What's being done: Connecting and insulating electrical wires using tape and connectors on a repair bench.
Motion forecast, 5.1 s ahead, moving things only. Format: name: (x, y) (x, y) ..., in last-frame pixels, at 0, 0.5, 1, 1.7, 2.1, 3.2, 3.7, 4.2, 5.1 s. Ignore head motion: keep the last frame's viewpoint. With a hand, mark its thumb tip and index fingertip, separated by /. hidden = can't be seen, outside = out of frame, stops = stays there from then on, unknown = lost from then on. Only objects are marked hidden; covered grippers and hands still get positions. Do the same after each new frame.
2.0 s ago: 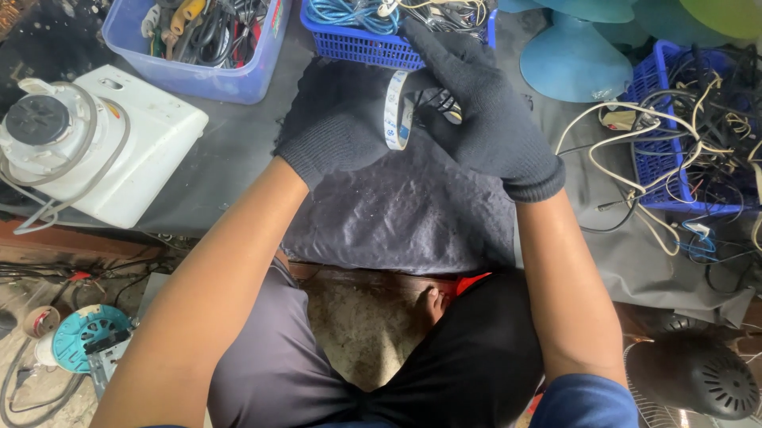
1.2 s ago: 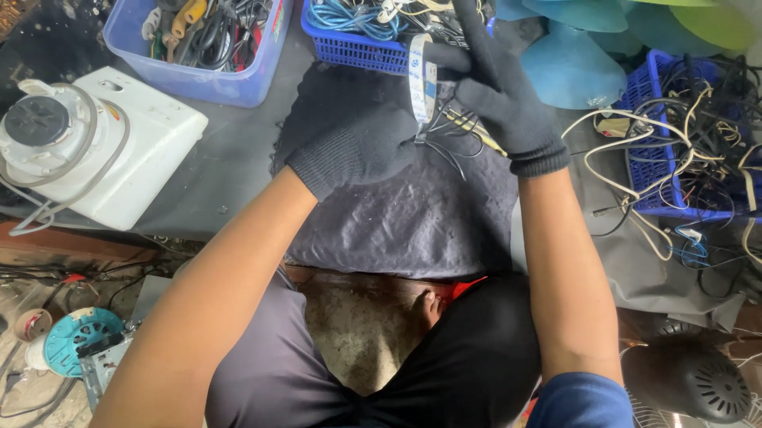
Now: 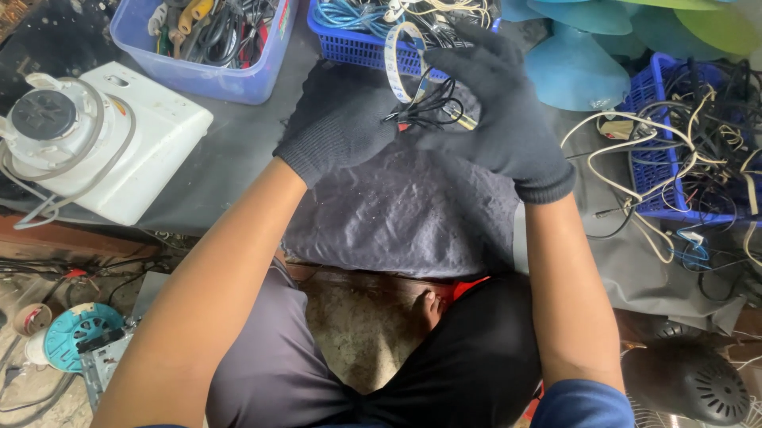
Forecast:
white and blue tape roll: (406, 63) (406, 63) (405, 64) (399, 70) (388, 82) (387, 71) (391, 69) (414, 55) (399, 114)
black cable bundle with red and cream plugs: (421, 111) (408, 112) (407, 111) (417, 109) (408, 111) (415, 110) (411, 103) (418, 91) (427, 90)
left hand: (402, 120)/(387, 111) (409, 121)/(379, 106) (404, 113)/(379, 104) (397, 113)/(373, 115) (403, 117)/(371, 127) (384, 114)/(372, 116) (385, 115)/(371, 116) (393, 105)/(404, 62) (391, 93)/(403, 86)
right hand: (418, 136)/(428, 57) (437, 113)/(430, 95) (410, 120)/(418, 112) (407, 117)/(424, 110) (414, 119)/(420, 119) (407, 127)/(400, 102) (418, 112)/(414, 103) (428, 96)/(428, 88) (428, 95)/(425, 86)

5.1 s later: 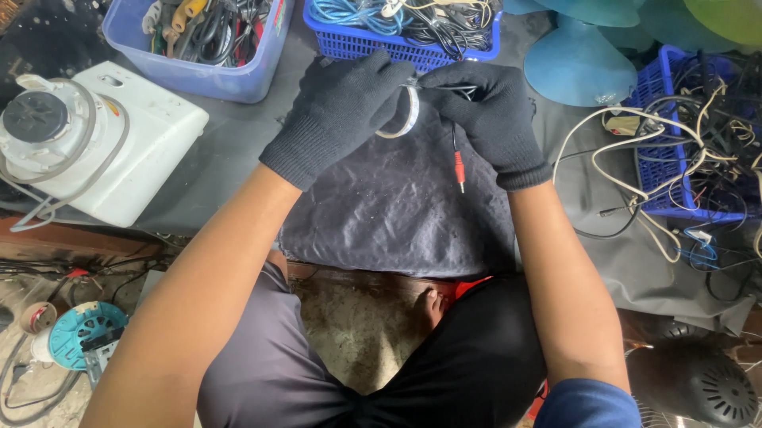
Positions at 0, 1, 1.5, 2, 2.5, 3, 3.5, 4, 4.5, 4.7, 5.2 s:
white and blue tape roll: (396, 112) (404, 112) (433, 78) (461, 68) (425, 122) (393, 106) (417, 99) (424, 107) (440, 70) (441, 70) (421, 70)
black cable bundle with red and cream plugs: (424, 87) (419, 78) (424, 114) (471, 125) (456, 87) (421, 62) (430, 65) (441, 113) (437, 117) (445, 112) (440, 94)
left hand: (387, 90)/(400, 83) (383, 89)/(388, 79) (402, 77)/(399, 71) (439, 120)/(437, 110) (413, 85)/(417, 77) (388, 90)/(392, 58) (373, 93)/(388, 79) (390, 104)/(384, 102) (376, 103)/(409, 94) (382, 104)/(409, 98) (385, 99)/(430, 62)
right hand: (425, 92)/(422, 83) (393, 113)/(421, 148) (464, 73)/(436, 78) (498, 65)/(445, 26) (467, 74)/(457, 79) (416, 106)/(436, 123) (395, 104)/(418, 137) (439, 115)/(417, 103) (474, 104)/(441, 62) (484, 82)/(452, 71) (501, 47)/(448, 68)

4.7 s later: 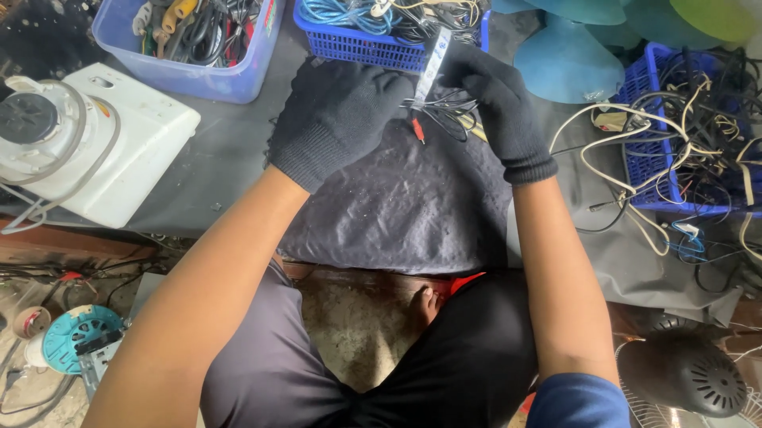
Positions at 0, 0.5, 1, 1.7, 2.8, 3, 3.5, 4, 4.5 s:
white and blue tape roll: (431, 68) (412, 69) (389, 61) (391, 106) (389, 123) (403, 108) (408, 119) (420, 120) (417, 111)
black cable bundle with red and cream plugs: (436, 109) (431, 91) (410, 75) (411, 76) (404, 90) (411, 86) (427, 92) (431, 81) (435, 79)
left hand: (374, 102)/(401, 97) (377, 97)/(421, 60) (370, 86)/(397, 43) (368, 88)/(394, 70) (381, 94)/(394, 88) (399, 96)/(410, 78) (405, 97)/(400, 89) (404, 86)/(405, 80) (404, 82)/(411, 89)
right hand: (473, 79)/(442, 69) (489, 44)/(438, 66) (402, 111)/(404, 130) (386, 109)/(397, 137) (420, 112)/(409, 84) (431, 108)/(419, 86) (451, 112)/(451, 75) (474, 112)/(477, 115) (418, 127)/(430, 124)

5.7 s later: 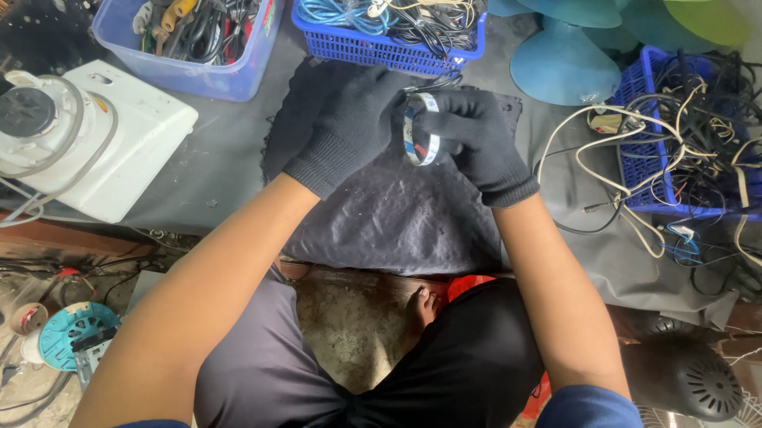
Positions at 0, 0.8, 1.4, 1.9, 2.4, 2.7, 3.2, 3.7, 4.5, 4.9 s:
white and blue tape roll: (420, 130) (443, 85) (394, 122) (393, 122) (395, 135) (397, 125) (398, 120) (399, 117) (400, 120) (399, 132)
black cable bundle with red and cream plugs: (426, 86) (437, 128) (422, 100) (418, 112) (405, 117) (404, 99) (403, 83) (395, 73) (397, 81) (401, 98)
left hand: (389, 100)/(412, 83) (415, 127)/(414, 118) (386, 95)/(399, 94) (388, 96)/(390, 99) (407, 101)/(406, 104) (392, 90)/(388, 56) (397, 99)/(403, 81) (382, 84)/(395, 64) (386, 88)/(401, 74) (391, 106)/(406, 96)
right hand: (420, 119)/(429, 144) (471, 94)/(470, 54) (506, 50)/(447, 52) (432, 76)/(413, 86) (410, 106)/(406, 116) (411, 94)/(413, 101) (412, 85)/(404, 86) (398, 82)/(401, 98) (393, 94)/(398, 89) (417, 80)/(422, 78)

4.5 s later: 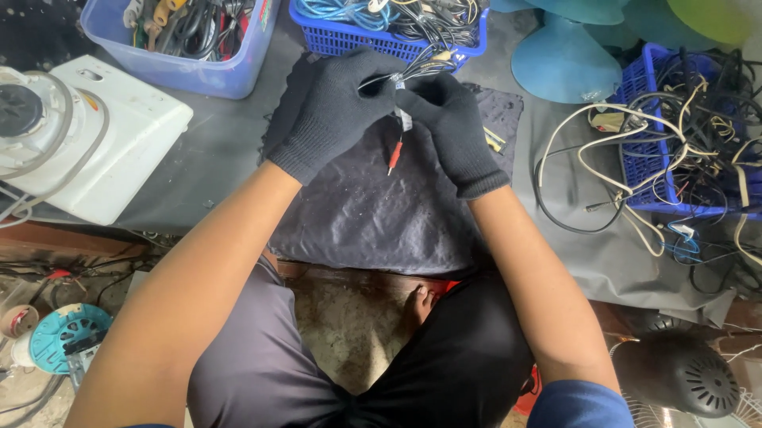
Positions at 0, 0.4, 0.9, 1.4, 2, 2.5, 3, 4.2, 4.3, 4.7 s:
white and blue tape roll: (405, 118) (403, 130) (426, 136) (426, 126) (408, 114) (401, 117) (410, 115) (396, 117) stops
black cable bundle with red and cream plugs: (402, 77) (406, 95) (418, 95) (420, 83) (420, 74) (415, 75) (419, 68) (411, 72) (410, 72) (416, 69)
left hand: (391, 84)/(406, 70) (395, 103)/(411, 93) (402, 108)/(404, 96) (405, 94)/(408, 73) (398, 82)/(400, 62) (419, 100)/(394, 50) (414, 89)/(379, 20) (406, 93)/(385, 42) (402, 90)/(385, 55) (403, 70)/(392, 50)
right hand: (398, 90)/(402, 86) (423, 76)/(427, 75) (443, 72)/(445, 75) (450, 62)/(454, 67) (452, 58)/(454, 60) (451, 64)/(453, 62) (455, 61)/(456, 58) (444, 67)/(445, 67) stops

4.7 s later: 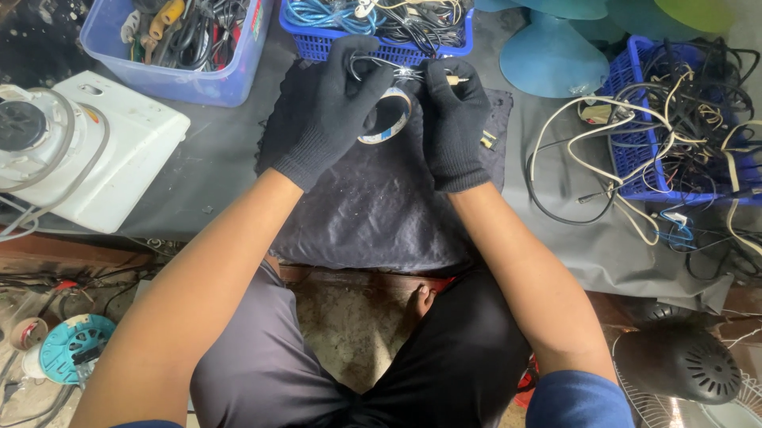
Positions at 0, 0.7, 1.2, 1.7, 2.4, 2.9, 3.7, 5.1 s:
white and blue tape roll: (383, 115) (377, 116) (374, 112) (373, 112) (357, 93) (357, 98) (361, 102) (369, 102)
black cable bundle with red and cream plugs: (401, 73) (399, 78) (397, 76) (393, 78) (375, 51) (376, 59) (377, 67) (385, 61)
yellow utility knife: (487, 138) (487, 138) (442, 108) (454, 102) (439, 65) (398, 84) (406, 93) (408, 109)
left hand: (388, 74)/(376, 55) (385, 78)/(365, 96) (372, 69)/(362, 90) (369, 76)/(357, 103) (351, 56)/(348, 65) (351, 59)/(346, 68) (358, 64)/(350, 71) (365, 62)/(357, 74)
right hand: (432, 67)/(434, 68) (429, 68)/(432, 69) (456, 115)/(451, 119) (455, 111)/(450, 103) (442, 82)/(436, 60) (412, 107)/(397, 75) (412, 108)/(404, 79) (395, 115)/(386, 92)

